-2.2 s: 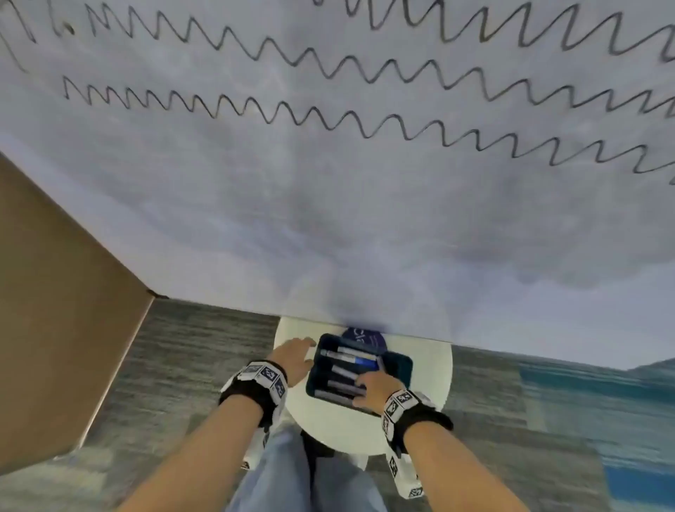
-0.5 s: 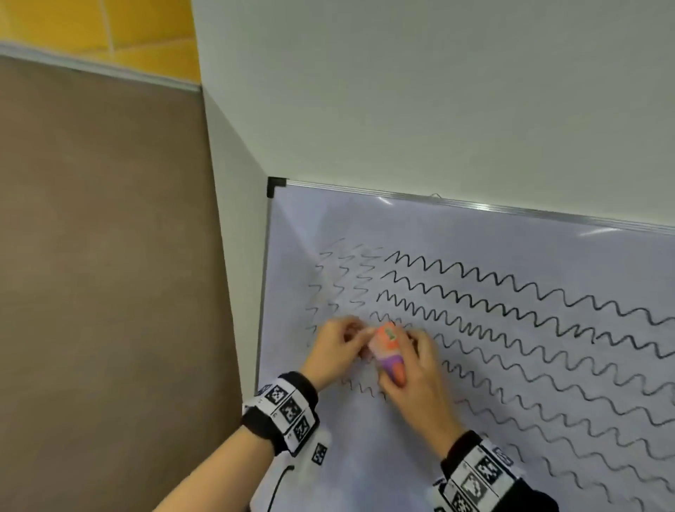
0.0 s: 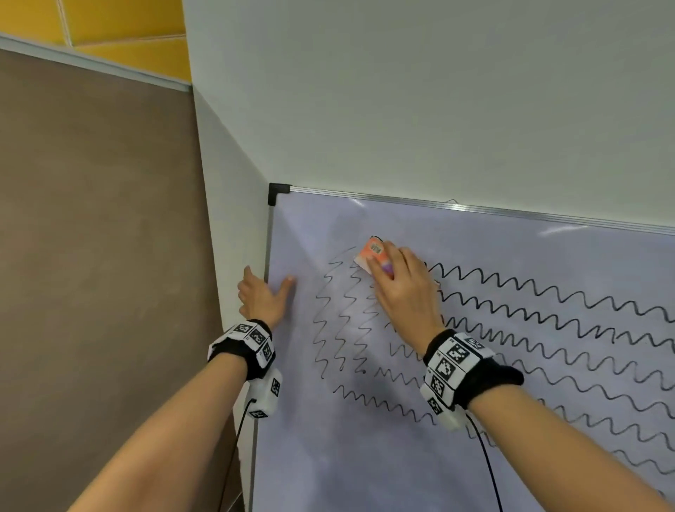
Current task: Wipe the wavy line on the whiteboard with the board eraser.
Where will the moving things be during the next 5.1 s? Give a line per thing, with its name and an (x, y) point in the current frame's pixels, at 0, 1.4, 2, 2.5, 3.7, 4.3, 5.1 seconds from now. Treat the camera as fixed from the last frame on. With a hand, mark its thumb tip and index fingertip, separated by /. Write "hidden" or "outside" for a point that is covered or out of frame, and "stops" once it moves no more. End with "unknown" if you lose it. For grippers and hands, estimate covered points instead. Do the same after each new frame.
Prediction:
orange and purple board eraser: (380, 260) (364, 295) (370, 252) (359, 262) (336, 310) (340, 310) (335, 346)
left hand: (292, 275)/(246, 269) (302, 276)/(261, 249) (301, 276)/(260, 250) (301, 275)/(260, 249) (289, 271)/(260, 251) (300, 288)/(258, 269) (302, 304)/(264, 293)
right hand: (382, 284)/(377, 256) (377, 326)/(354, 293) (378, 289)/(363, 250) (369, 295)/(349, 258) (339, 330)/(318, 311) (342, 327)/(324, 310) (335, 368)/(317, 345)

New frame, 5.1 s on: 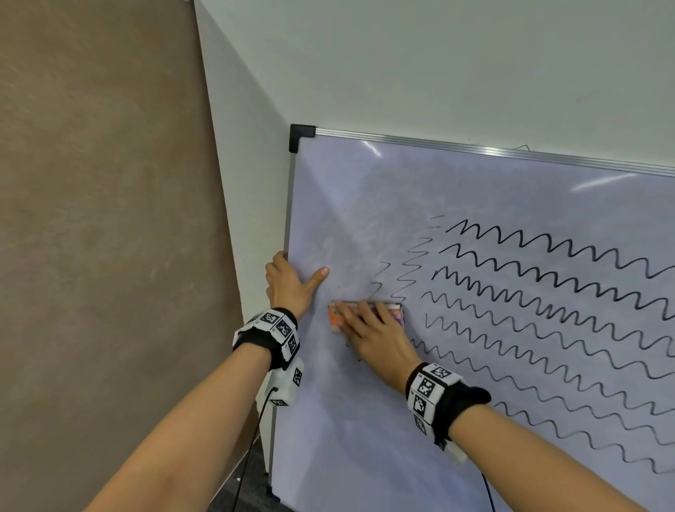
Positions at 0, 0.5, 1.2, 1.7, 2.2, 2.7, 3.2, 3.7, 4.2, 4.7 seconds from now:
orange and purple board eraser: (363, 315) (365, 330) (379, 321) (371, 331) (386, 342) (401, 353) (422, 329) (420, 326) (400, 331) (391, 309)
right hand: (362, 338)/(343, 313) (365, 352)/(344, 328) (377, 341)/(357, 318) (370, 354)/(351, 332) (388, 363)/(365, 343) (409, 375)/(381, 352) (432, 354)/(401, 327) (426, 351)/(396, 325) (402, 353)/(376, 332) (397, 330)/(371, 306)

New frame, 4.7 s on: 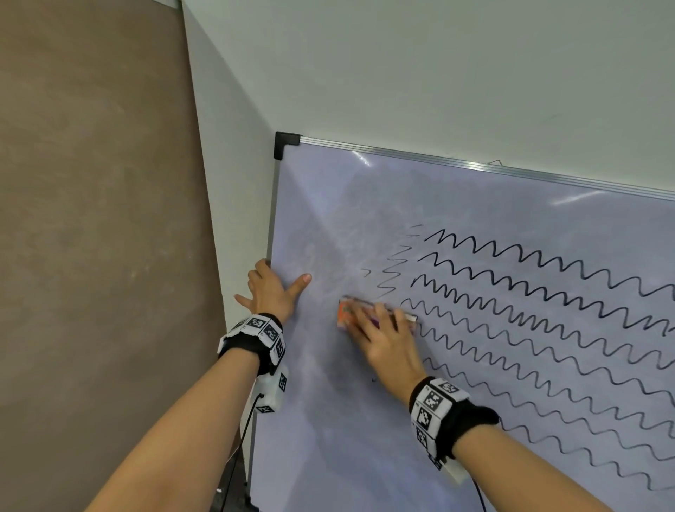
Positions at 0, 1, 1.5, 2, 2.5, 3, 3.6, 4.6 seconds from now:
orange and purple board eraser: (371, 316) (436, 232) (442, 239) (411, 286) (401, 334) (395, 345) (393, 373) (424, 351)
right hand: (377, 336)/(352, 312) (440, 261)/(424, 223) (447, 268)/(433, 231) (422, 331)/(398, 281) (413, 363)/(382, 334) (400, 369)/(373, 343) (401, 400)/(374, 376) (439, 385)/(405, 349)

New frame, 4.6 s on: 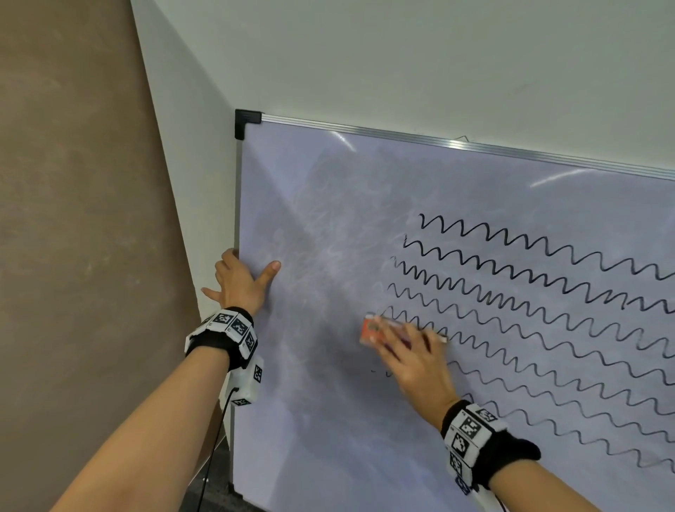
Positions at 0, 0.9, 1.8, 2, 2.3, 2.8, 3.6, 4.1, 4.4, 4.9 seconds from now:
orange and purple board eraser: (397, 334) (407, 305) (416, 265) (455, 213) (417, 269) (435, 274) (417, 278) (429, 289) (503, 260) (501, 243)
left hand: (277, 259)/(233, 250) (288, 230)/(244, 205) (382, 156)/(369, 125) (385, 159)/(370, 130) (388, 158)/(370, 131) (390, 156)/(372, 132) (390, 156)/(372, 132) (390, 156)/(371, 131) (390, 157)/(371, 131) (440, 165)/(430, 139)
right hand: (412, 366)/(378, 332) (423, 340)/(387, 301) (431, 292)/(403, 259) (460, 253)/(444, 208) (429, 294)/(405, 260) (450, 308)/(423, 264) (429, 308)/(403, 270) (445, 323)/(419, 282) (506, 296)/(498, 251) (501, 277)/(493, 234)

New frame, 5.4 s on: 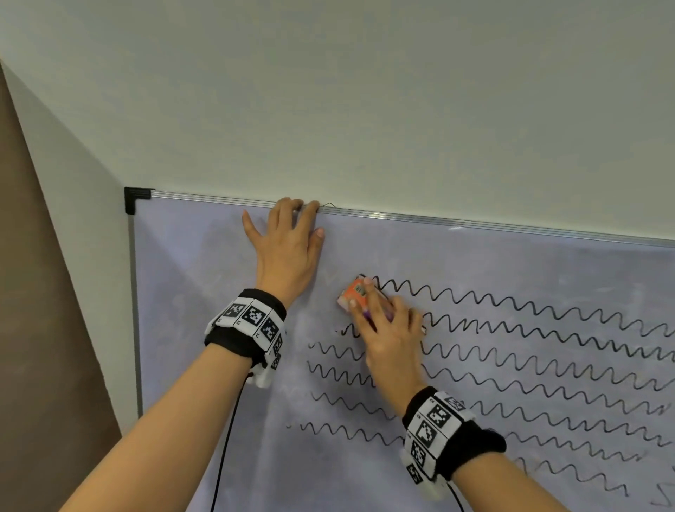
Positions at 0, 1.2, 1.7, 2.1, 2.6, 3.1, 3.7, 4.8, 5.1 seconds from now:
orange and purple board eraser: (367, 301) (408, 291) (425, 290) (422, 314) (439, 308) (454, 314) (466, 309) (469, 342) (496, 298)
left hand: (317, 227)/(313, 206) (324, 229)/(315, 208) (324, 228)/(316, 206) (325, 227)/(316, 208) (324, 228)/(315, 207) (330, 226)/(319, 209) (422, 244)/(413, 216) (432, 243)/(415, 220) (430, 243)/(415, 219)
right hand: (380, 332)/(356, 297) (413, 326)/(397, 285) (432, 320)/(416, 284) (433, 351)/(412, 306) (448, 346)/(432, 304) (463, 344)/(447, 307) (475, 347)/(460, 305) (481, 381)/(460, 337) (496, 334)/(492, 293)

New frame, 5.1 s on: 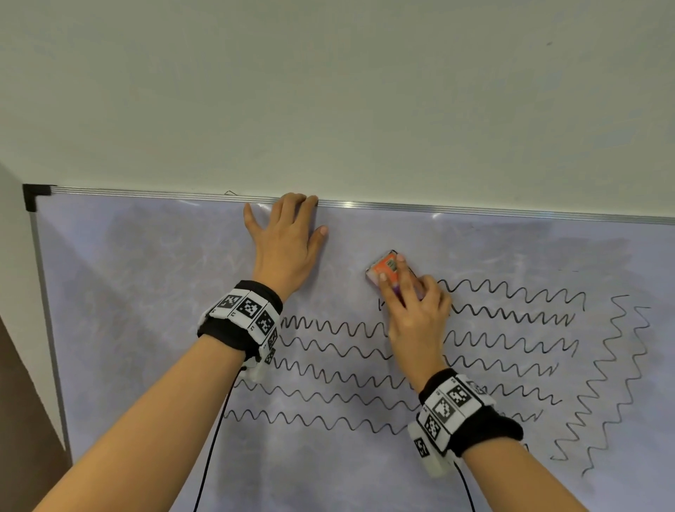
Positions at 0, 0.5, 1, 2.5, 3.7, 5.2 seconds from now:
orange and purple board eraser: (394, 276) (416, 278) (433, 283) (443, 280) (531, 295) (564, 314)
left hand: (322, 224)/(313, 203) (322, 223)/(313, 203) (331, 224)/(320, 204) (388, 232)/(382, 206) (389, 232)/(382, 205) (405, 234)/(394, 207)
right hand: (399, 310)/(388, 270) (417, 310)/(409, 271) (439, 310)/(426, 275) (442, 316)/(436, 274) (503, 313)/(520, 280) (536, 324)/(555, 299)

